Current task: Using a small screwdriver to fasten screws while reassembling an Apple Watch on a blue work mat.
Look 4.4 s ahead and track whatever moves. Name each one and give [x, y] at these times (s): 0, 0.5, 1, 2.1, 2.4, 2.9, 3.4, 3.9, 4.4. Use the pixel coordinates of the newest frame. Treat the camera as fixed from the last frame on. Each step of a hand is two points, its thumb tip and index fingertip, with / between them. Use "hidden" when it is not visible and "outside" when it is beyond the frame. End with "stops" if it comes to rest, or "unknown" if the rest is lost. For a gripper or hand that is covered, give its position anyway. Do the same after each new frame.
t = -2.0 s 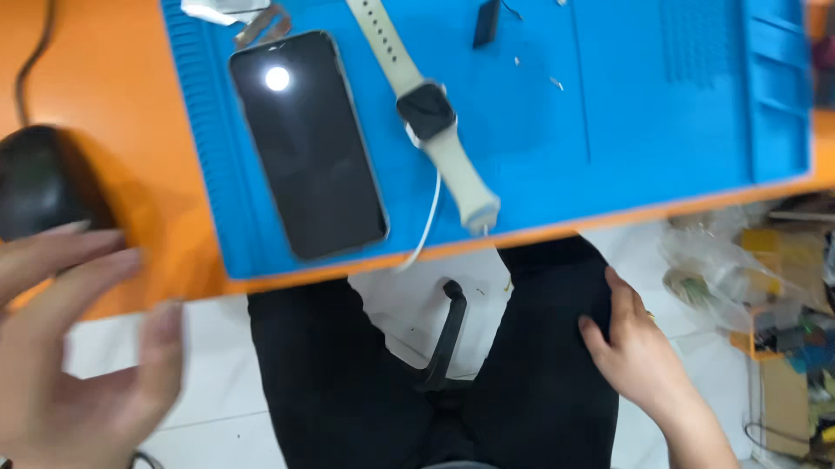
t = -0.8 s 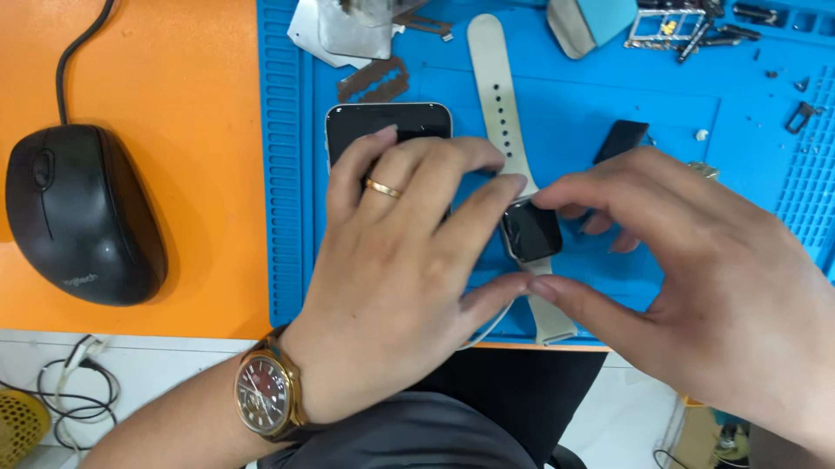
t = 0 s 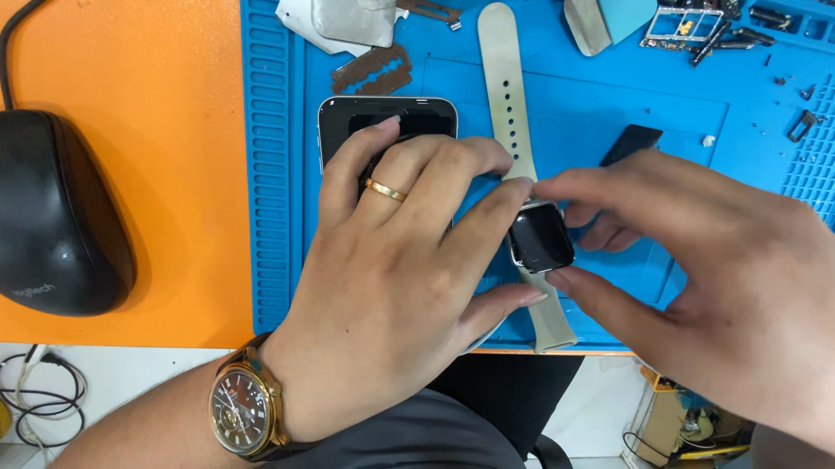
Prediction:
Apple Watch with cream strap: [540, 237] [540, 234] [533, 274] [552, 301] [564, 331] [621, 330] [717, 443] [609, 303] [608, 305]
left hand: [536, 294]/[518, 196] [463, 218]/[516, 180] [507, 235]/[529, 225] [531, 256]/[534, 263] [556, 268]/[556, 281] [630, 286]/[590, 306] [748, 431]/[710, 416] [614, 333]/[608, 286] [588, 325]/[613, 272]
right hand: [557, 291]/[540, 192] [514, 287]/[555, 185] [501, 303]/[561, 250] [556, 343]/[594, 304] [559, 361]/[600, 327] [569, 376]/[641, 305] [718, 464]/[764, 377] [663, 347]/[678, 305] [605, 342]/[647, 293]

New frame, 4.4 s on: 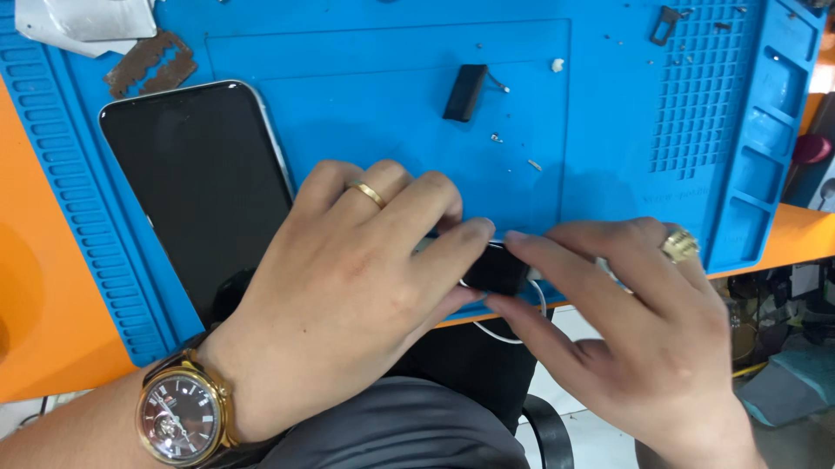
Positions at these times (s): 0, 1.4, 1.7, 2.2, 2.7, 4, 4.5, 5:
left hand: [471, 294]/[473, 235] [504, 324]/[492, 301] [512, 369]/[518, 308] [501, 377]/[505, 337] [437, 349]/[465, 308] [531, 381]/[542, 313] [527, 344]/[544, 320] [529, 355]/[552, 318]
right hand: [495, 308]/[520, 249] [510, 306]/[532, 262] [521, 308]/[535, 262] [509, 324]/[540, 256] [520, 303]/[552, 251] unknown

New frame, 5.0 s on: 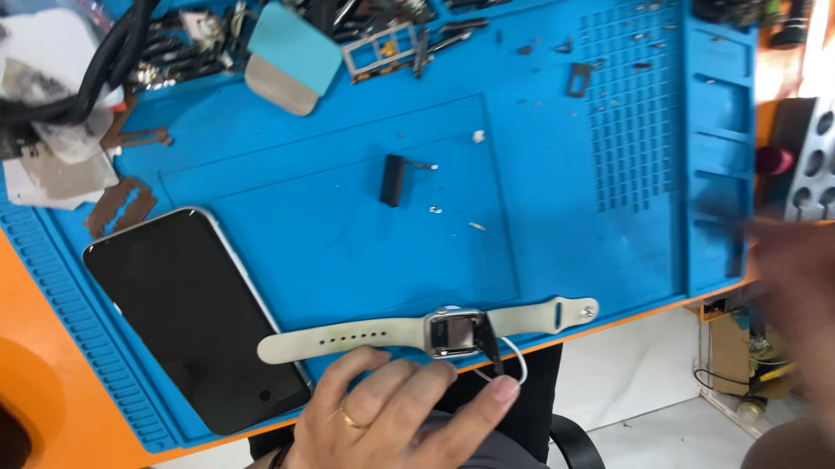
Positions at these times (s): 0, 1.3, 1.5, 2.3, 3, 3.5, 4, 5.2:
small dark blue screwdriver: hidden [584, 215] [585, 213] [601, 229] [600, 307] [592, 307] [597, 312] [619, 270]
tiny screw: hidden [467, 211] [467, 211] [492, 208] [513, 207] [518, 209] [522, 214] [501, 242]
right hand: [757, 250]/[735, 232] [578, 221]/[579, 200] [576, 217]/[580, 194] [599, 237]/[594, 205] [565, 321]/[573, 296] [567, 317]/[561, 297] [573, 317]/[555, 301] [600, 276]/[620, 249]

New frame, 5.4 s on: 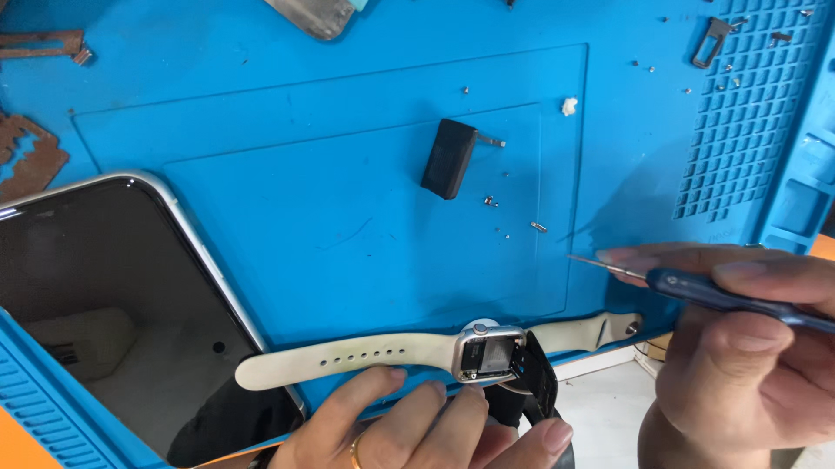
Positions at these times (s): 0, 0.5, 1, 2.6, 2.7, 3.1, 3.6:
small dark blue screwdriver: [725, 301] [694, 374] [673, 420] [702, 412] [705, 411] [706, 420] [720, 401]
left hand: outside/[556, 427] outside/[542, 432] outside/[539, 440] stops

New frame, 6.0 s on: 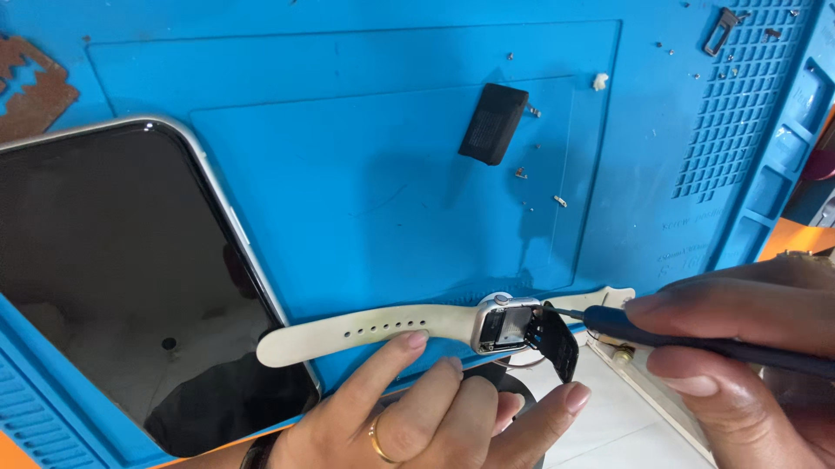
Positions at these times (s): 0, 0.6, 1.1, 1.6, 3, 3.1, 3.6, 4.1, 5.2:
Apple Watch with cream strap: [509, 326] [509, 328] [514, 327] [517, 330] [520, 323] stops
small dark blue screwdriver: hidden hidden [773, 324] [805, 211] [742, 246] [758, 261] [737, 289] [736, 289] [655, 325]
tiny screw: hidden hidden hidden hidden hidden hidden [606, 179] [605, 184] [599, 202]
left hand: [519, 427]/[579, 398] [521, 431]/[579, 400] [527, 436]/[580, 404] [537, 428]/[580, 399] [539, 420]/[590, 389] [540, 421]/[592, 389] [549, 419]/[592, 388] [550, 423]/[591, 391] [549, 420]/[592, 384]

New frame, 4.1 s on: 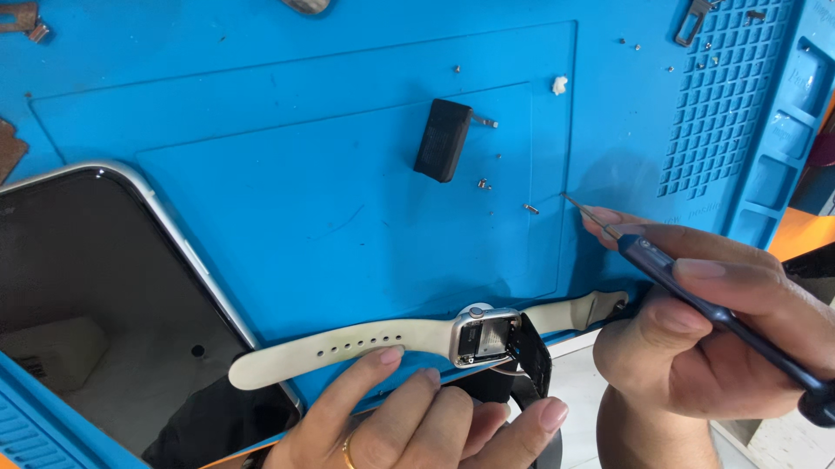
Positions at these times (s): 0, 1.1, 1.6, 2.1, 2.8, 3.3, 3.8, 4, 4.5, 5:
small dark blue screwdriver: [695, 300] [622, 336] [712, 323] [718, 300] [626, 352] [692, 348] [712, 316] [718, 309] [709, 308] [712, 303]
tiny screw: [565, 194] [565, 210] [579, 231] [578, 236] [571, 227] [565, 220] stops
right hand: [672, 289]/[701, 271] [593, 317]/[609, 334] [715, 317]/[707, 315] [744, 312]/[735, 287] [590, 383]/[617, 347] [691, 343]/[712, 333] [732, 335]/[731, 300] [748, 325]/[733, 291] [730, 313]/[715, 288] [732, 316]/[722, 288]

